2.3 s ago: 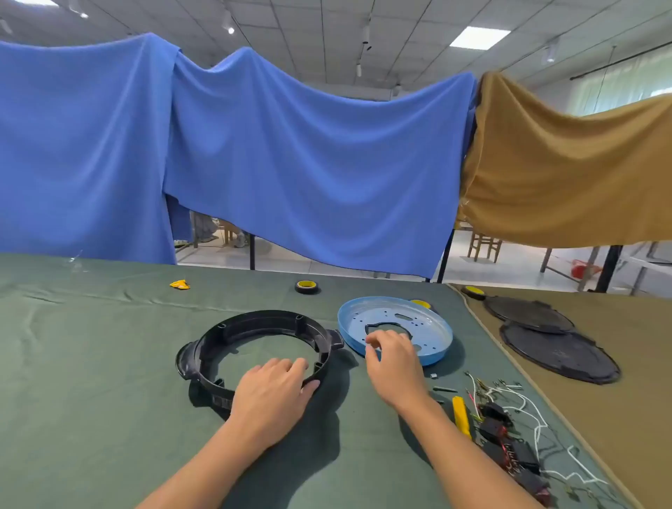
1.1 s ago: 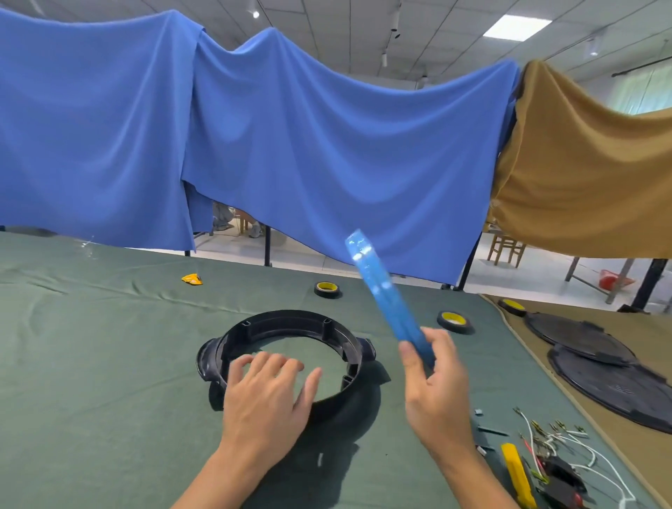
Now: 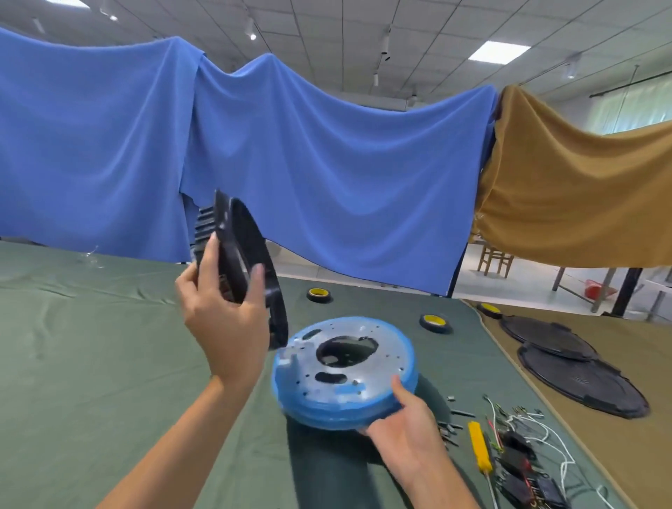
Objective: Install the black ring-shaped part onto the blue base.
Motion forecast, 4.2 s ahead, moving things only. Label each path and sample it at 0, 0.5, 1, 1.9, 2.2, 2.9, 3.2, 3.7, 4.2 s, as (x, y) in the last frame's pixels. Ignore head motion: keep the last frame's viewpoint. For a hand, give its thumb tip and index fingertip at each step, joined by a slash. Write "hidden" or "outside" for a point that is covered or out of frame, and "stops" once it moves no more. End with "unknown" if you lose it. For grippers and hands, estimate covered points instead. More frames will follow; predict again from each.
black plastic ring with handles: (244, 271) (260, 286) (294, 316) (302, 358) (304, 371) (332, 362) (339, 363) (327, 379) (319, 398)
round blue base with holes: (345, 369) (300, 392) (304, 383) stops
left hand: (258, 274)/(214, 236) (309, 321)/(291, 273) (347, 386)/(358, 354) (367, 394)/(353, 378) (247, 330)/(227, 319) (257, 340)/(266, 358) (257, 350)/(254, 350) (265, 347)/(271, 342) (260, 313)/(279, 341)
right hand: (383, 374)/(368, 368) (356, 393)/(376, 424) (370, 288)/(367, 305) (358, 353)/(361, 355) (361, 356)/(363, 356) (378, 345)/(375, 343) (380, 343)/(377, 344) (378, 359)/(391, 379) (367, 357)/(400, 398)

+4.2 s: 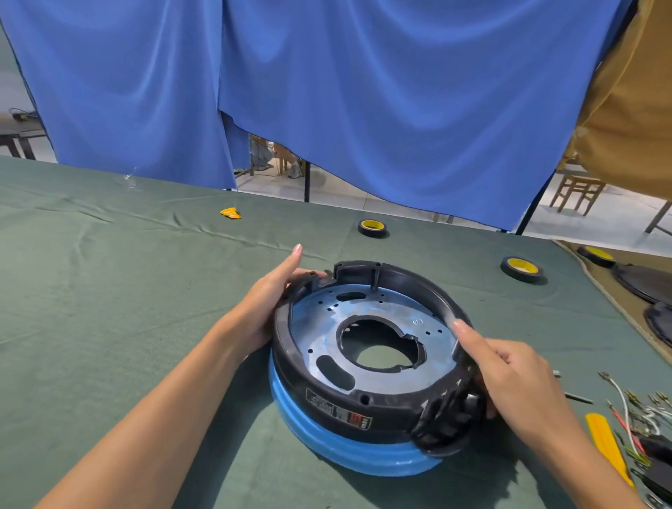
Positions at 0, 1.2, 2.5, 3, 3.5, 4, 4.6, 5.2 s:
black plastic ring with handles: (374, 352) (389, 356) (380, 357) (382, 342) (387, 349) (387, 349) (395, 346) (394, 352)
left hand: (304, 249)/(328, 284) (292, 243)/(332, 284) (299, 258)/(310, 285) (306, 263)/(327, 287) (314, 269)/(333, 295) (314, 273)/(332, 299) (316, 280)/(328, 307) (320, 278)/(330, 306)
right hand: (453, 320)/(496, 377) (471, 310)/(462, 291) (430, 287)/(420, 282) (427, 283)/(413, 273) (428, 284)/(411, 282) (432, 290)/(425, 283) (478, 307)/(459, 318) (473, 319)/(456, 327)

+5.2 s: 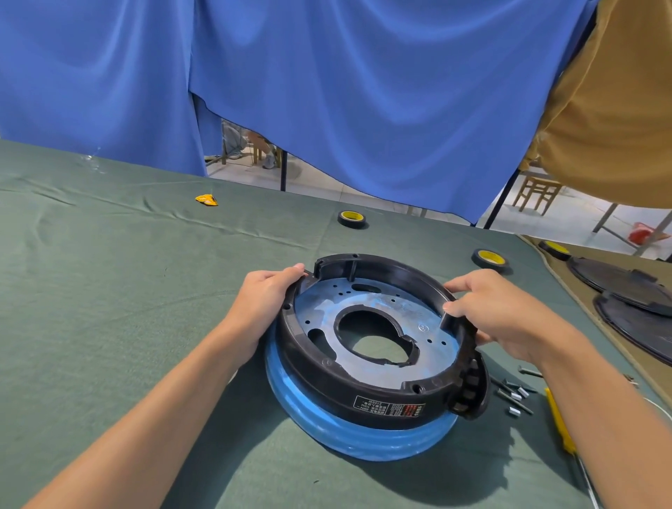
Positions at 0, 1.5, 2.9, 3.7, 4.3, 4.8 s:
left hand: (305, 264)/(315, 292) (305, 255)/(298, 291) (321, 260)/(320, 269) (504, 356)/(452, 322) (476, 380)/(470, 298) (474, 380)/(457, 300)
right hand: (450, 305)/(434, 312) (458, 294)/(441, 311) (444, 312)/(438, 294) (502, 359)/(495, 354) (504, 340)/(493, 342) (465, 308)/(457, 302)

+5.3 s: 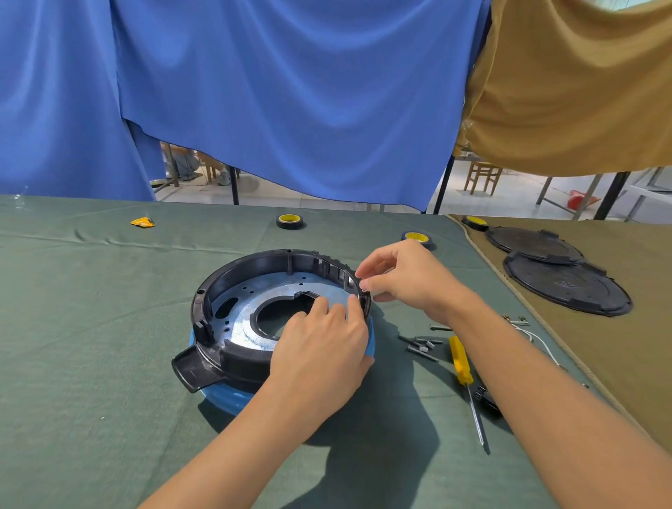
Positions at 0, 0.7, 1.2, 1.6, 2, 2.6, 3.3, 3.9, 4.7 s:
black plastic ring with handles: (278, 317) (263, 297) (262, 294) (261, 293) (262, 294) stops
round blue base with holes: (282, 339) (265, 321) (262, 317) (261, 317) (263, 318) (263, 320) (267, 320) stops
left hand: (378, 339)/(356, 275) (334, 349)/(333, 288) (340, 328)/(326, 292) (334, 322)/(328, 295) (332, 335)/(327, 293) (333, 343)/(336, 279) (323, 340)/(338, 280) (327, 337)/(334, 281) (316, 364)/(336, 282)
right hand: (365, 287)/(358, 280) (338, 290)/(354, 274) (349, 276)/(360, 275) (416, 337)/(406, 336) (403, 341)/(396, 341) (390, 309)/(383, 312) (369, 316)/(366, 303) (368, 330)/(368, 314) (367, 326)/(363, 311)

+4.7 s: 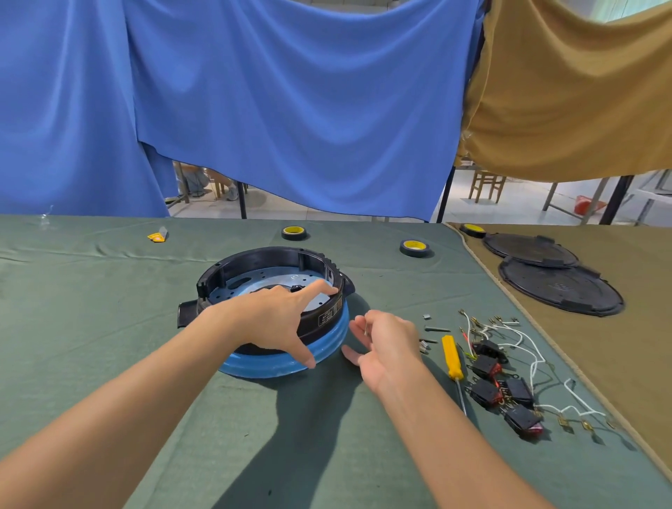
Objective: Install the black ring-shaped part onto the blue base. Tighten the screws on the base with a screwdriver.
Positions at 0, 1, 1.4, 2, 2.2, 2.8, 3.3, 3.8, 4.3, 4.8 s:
black plastic ring with handles: (271, 298) (262, 222) (253, 285) (239, 298) (240, 300) (243, 300) (223, 313) (279, 343) (275, 347) (280, 348)
round blue base with holes: (273, 320) (295, 236) (302, 280) (286, 287) (290, 287) (290, 289) (265, 289) (288, 314) (282, 320) (286, 322)
small metal screw: hidden (375, 169) (329, 184) (267, 204) (266, 195) hidden hidden hidden (225, 289) (227, 295)
left hand: (317, 363)/(334, 287) (311, 201)/(293, 144) (252, 210)/(262, 211) (228, 219)/(268, 236) (237, 218)/(270, 234) (240, 224)/(259, 224) (187, 213)/(217, 250) (211, 269)/(234, 301) (215, 289)/(202, 318) (216, 287)/(226, 315)
right hand: (364, 327)/(359, 313) (372, 150)/(367, 138) (289, 141)/(278, 127) (277, 194)/(273, 191) (278, 189)/(271, 184) (270, 197)/(260, 193) (221, 217)/(214, 212) (229, 278)/(215, 282) (225, 284)/(215, 289) (223, 287)/(218, 290)

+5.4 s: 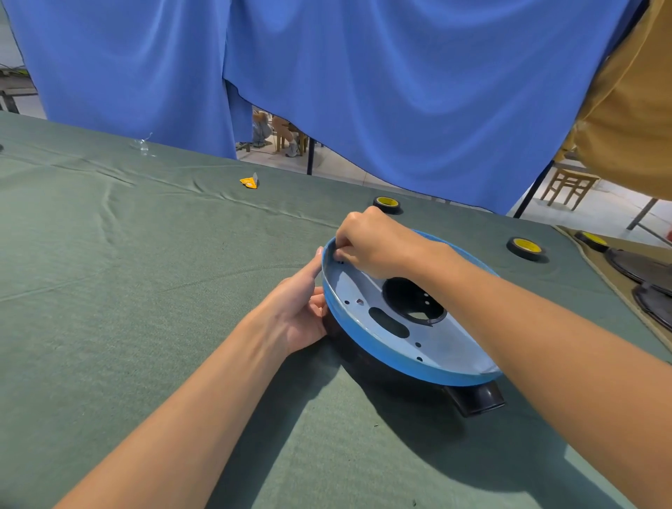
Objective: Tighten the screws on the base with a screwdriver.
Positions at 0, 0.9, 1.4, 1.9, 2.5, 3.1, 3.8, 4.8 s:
black plastic ring with handles: (403, 338) (404, 336) (404, 339) (405, 338) (405, 338) (405, 338) (406, 339) (436, 370)
round blue base with holes: (414, 307) (413, 305) (415, 306) (415, 306) (414, 305) (415, 306) (416, 306) (453, 326)
left hand: (335, 249)/(343, 285) (331, 285)/(330, 285) (337, 274)/(338, 285) (338, 270)/(340, 285) (331, 237)/(342, 284) (340, 238)/(352, 284) (341, 241)/(352, 283) (361, 279)/(355, 326)
right hand: (333, 249)/(341, 253) (338, 250)/(331, 248) (332, 250)/(342, 256) (345, 252)/(335, 250) (338, 254)/(332, 253) (334, 248)/(338, 255) (333, 254)/(334, 256) (359, 285)/(355, 295)

